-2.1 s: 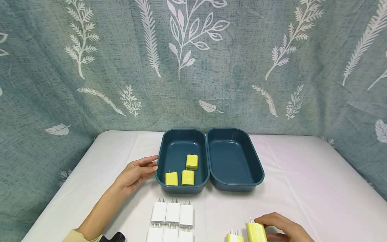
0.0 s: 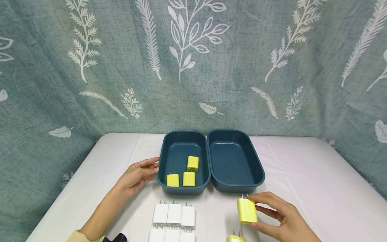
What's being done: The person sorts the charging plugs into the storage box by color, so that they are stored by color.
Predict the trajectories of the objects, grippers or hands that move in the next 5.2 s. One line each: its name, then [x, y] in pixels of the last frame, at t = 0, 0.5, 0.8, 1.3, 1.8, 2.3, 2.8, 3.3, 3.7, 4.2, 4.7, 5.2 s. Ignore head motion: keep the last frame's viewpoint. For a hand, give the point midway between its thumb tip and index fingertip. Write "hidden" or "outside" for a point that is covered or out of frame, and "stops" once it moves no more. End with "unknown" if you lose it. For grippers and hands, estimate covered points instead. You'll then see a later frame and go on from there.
yellow charging plug: [247, 210] [245, 197] [242, 188] [234, 172] [219, 162] [207, 154] [199, 154] [188, 154] [185, 155] [181, 160] [178, 165] [180, 166]
right hand: [251, 207] [250, 195] [247, 186] [239, 169] [225, 161] [213, 154] [203, 152] [193, 151] [190, 153] [187, 159] [181, 161] [184, 156]

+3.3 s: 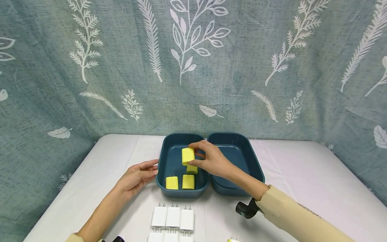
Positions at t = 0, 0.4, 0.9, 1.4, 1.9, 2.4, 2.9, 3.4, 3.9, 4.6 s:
yellow charging plug: [188, 156] [184, 157] [181, 163] [177, 167] stops
right hand: [193, 153] [190, 155] [186, 161] [181, 163] [184, 158] [195, 159] [218, 176] [229, 211] [237, 233] [231, 240]

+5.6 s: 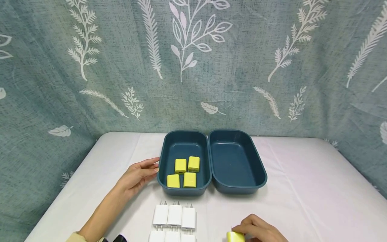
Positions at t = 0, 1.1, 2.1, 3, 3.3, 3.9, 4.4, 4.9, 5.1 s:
yellow charging plug: [236, 237] [236, 213] [223, 184] [202, 168] [199, 165] [191, 160] [186, 157] [183, 155] [182, 150]
right hand: [237, 235] [238, 210] [226, 182] [205, 166] [202, 163] [194, 158] [191, 155] [187, 153] [186, 147]

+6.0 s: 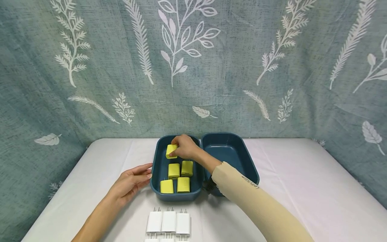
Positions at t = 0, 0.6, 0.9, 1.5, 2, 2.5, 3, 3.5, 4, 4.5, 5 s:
right hand: [176, 148] [179, 149] [179, 148] [183, 153] [194, 160] [211, 165] [205, 194] [195, 213] [188, 222] stops

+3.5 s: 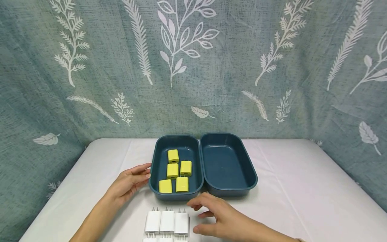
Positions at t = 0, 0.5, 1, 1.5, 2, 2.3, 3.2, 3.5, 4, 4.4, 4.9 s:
white charging plug: [181, 223] [181, 223] [182, 225] [181, 223] [182, 223] [182, 221] [198, 203] [209, 189] [219, 173] [218, 170] [217, 179]
right hand: [194, 213] [187, 222] [186, 222] [185, 221] [185, 221] [186, 218] [204, 202] [215, 188] [224, 172] [222, 168] [219, 171]

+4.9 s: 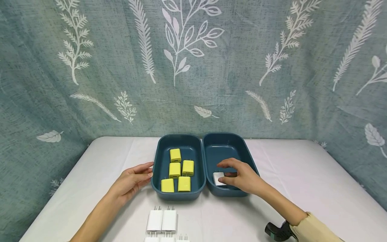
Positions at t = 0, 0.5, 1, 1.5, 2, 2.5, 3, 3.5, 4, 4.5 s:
right hand: [221, 171] [221, 170] [218, 178] [211, 190] [199, 212] [187, 241] outside stops

